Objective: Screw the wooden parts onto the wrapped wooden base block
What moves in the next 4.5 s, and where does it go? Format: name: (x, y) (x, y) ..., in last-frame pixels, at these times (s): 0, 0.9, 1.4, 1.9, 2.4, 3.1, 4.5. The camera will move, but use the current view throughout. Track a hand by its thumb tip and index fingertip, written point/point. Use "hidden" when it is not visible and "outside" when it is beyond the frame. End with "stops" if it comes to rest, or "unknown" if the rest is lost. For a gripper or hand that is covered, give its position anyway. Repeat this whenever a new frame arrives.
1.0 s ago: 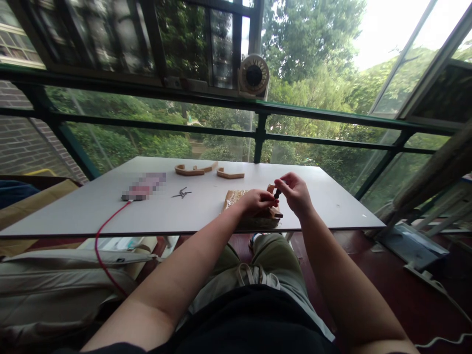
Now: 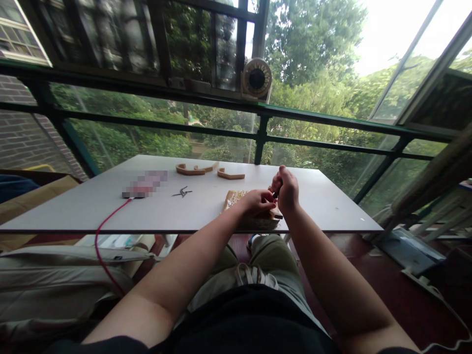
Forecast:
black-handled screwdriver: (278, 189) (279, 190) (279, 188) (279, 190) (281, 192) (276, 192) (281, 206)
curved wooden hook: (274, 211) (273, 210) (273, 210) (272, 208) (269, 206) (266, 206) (267, 210)
left hand: (276, 206)/(275, 206) (276, 206)/(276, 205) (274, 205)/(276, 205) (268, 199)/(273, 197) (257, 188)/(261, 184) (255, 198)/(249, 191) (251, 201)/(248, 189)
right hand: (284, 168)/(280, 179) (279, 188)/(284, 183) (279, 191)/(280, 179) (276, 189)/(284, 189) (278, 187)/(282, 186) (279, 196)/(276, 188) (277, 206)/(287, 211)

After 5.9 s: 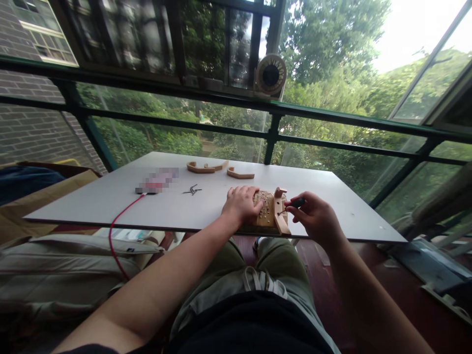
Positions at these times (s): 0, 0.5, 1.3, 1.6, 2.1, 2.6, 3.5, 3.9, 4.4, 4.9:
black-handled screwdriver: (294, 205) (299, 203) (291, 201) (295, 199) (290, 195) (296, 194) (299, 207) (296, 203) (299, 205) (296, 197)
right hand: (290, 208)/(293, 206) (290, 203)/(304, 210) (291, 204)/(291, 199) (291, 201)/(296, 202) (286, 194)/(297, 199) (292, 196)/(294, 193) (302, 213)/(297, 205) (295, 208)/(292, 203) (294, 207)/(304, 212) (291, 194)/(302, 204)

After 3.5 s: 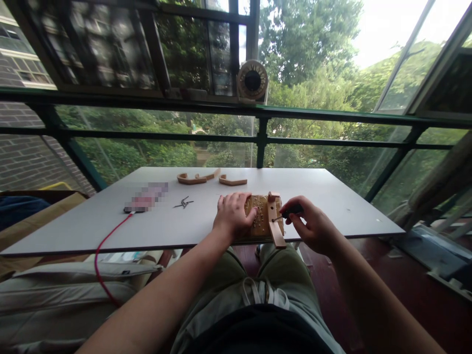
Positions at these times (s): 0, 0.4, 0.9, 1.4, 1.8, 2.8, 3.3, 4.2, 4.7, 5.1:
black-handled screwdriver: (288, 212) (285, 208) (288, 210) (285, 202) (299, 194) (295, 205) (296, 209) (299, 204) stops
plastic-wrapped wooden base block: (254, 216) (255, 218) (254, 217) (253, 218) (255, 217) (260, 211) stops
curved wooden hook: (274, 218) (274, 220) (274, 217) (275, 215) (275, 214) (277, 206) (279, 204) stops
curved wooden hook: (232, 182) (232, 182) (232, 182) (232, 182) (232, 182) (232, 182) (232, 182) (237, 182) (240, 171) (243, 160)
left hand: (254, 208)/(251, 196) (255, 208)/(252, 196) (256, 208)/(252, 196) (256, 207)/(251, 197) (257, 207)/(252, 196) (264, 202)/(257, 195) (265, 199)/(258, 194) (241, 188)/(238, 178) unknown
right hand: (292, 218)/(285, 210) (284, 214)/(281, 209) (283, 212)/(294, 216) (279, 200)/(291, 208) (299, 183)/(310, 196) (289, 204)/(290, 207) (287, 215)/(288, 206) (295, 205)/(294, 205) stops

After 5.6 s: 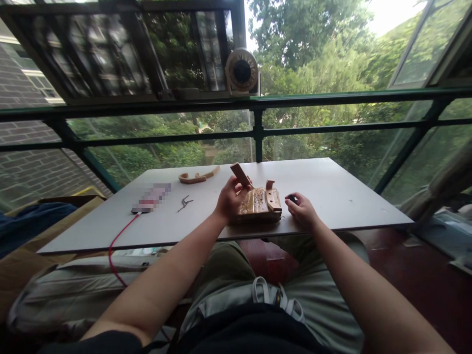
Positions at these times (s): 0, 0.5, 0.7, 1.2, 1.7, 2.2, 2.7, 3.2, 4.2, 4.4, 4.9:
curved wooden hook: (242, 178) (247, 186) (247, 187) (259, 201) stops
left hand: (251, 189)/(248, 182) (257, 195)/(256, 189) (258, 197)/(258, 191) (262, 209)/(262, 205) (255, 206)/(263, 205) (256, 205)/(262, 205) (256, 205)/(261, 205) (255, 203)/(260, 204) (249, 194)/(253, 189) (228, 179)/(231, 174) (183, 213)/(182, 207)

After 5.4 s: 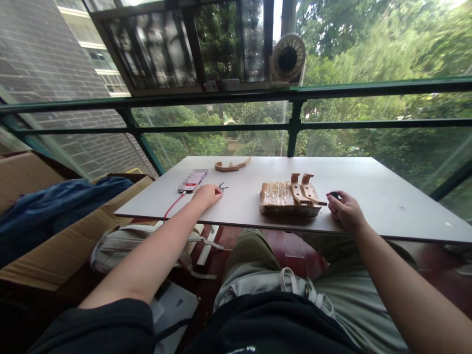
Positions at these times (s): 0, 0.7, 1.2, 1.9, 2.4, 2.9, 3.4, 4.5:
black-handled screwdriver: (336, 196) (338, 194) (339, 193) (339, 194) (340, 194) (356, 164) (315, 164) (309, 168)
small black screw: (219, 191) (291, 182) (296, 187) (301, 192) stops
left hand: (221, 196)/(221, 195) (290, 182)/(293, 181) (298, 188)/(297, 186) (301, 192)/(303, 191) (303, 192)/(304, 193) (301, 192)/(303, 191) (301, 192)/(302, 184) (300, 192)/(302, 191)
right hand: (330, 197)/(329, 196) (333, 195)/(332, 195) (334, 195)/(333, 195) (334, 195)/(333, 195) (336, 198)/(333, 194) (353, 159)/(349, 155) (314, 160)/(314, 154) (306, 169)/(305, 161)

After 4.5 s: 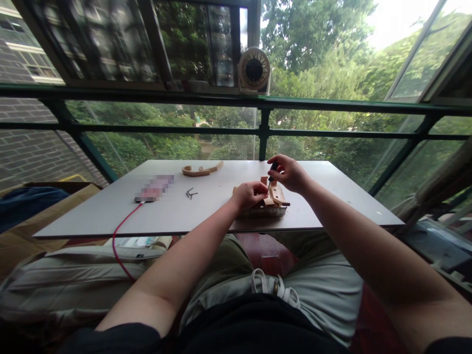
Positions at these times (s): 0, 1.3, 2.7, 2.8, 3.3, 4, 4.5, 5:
black-handled screwdriver: (272, 173) (270, 173) (269, 173) (268, 174) (270, 175) (269, 174) (267, 181) (265, 188)

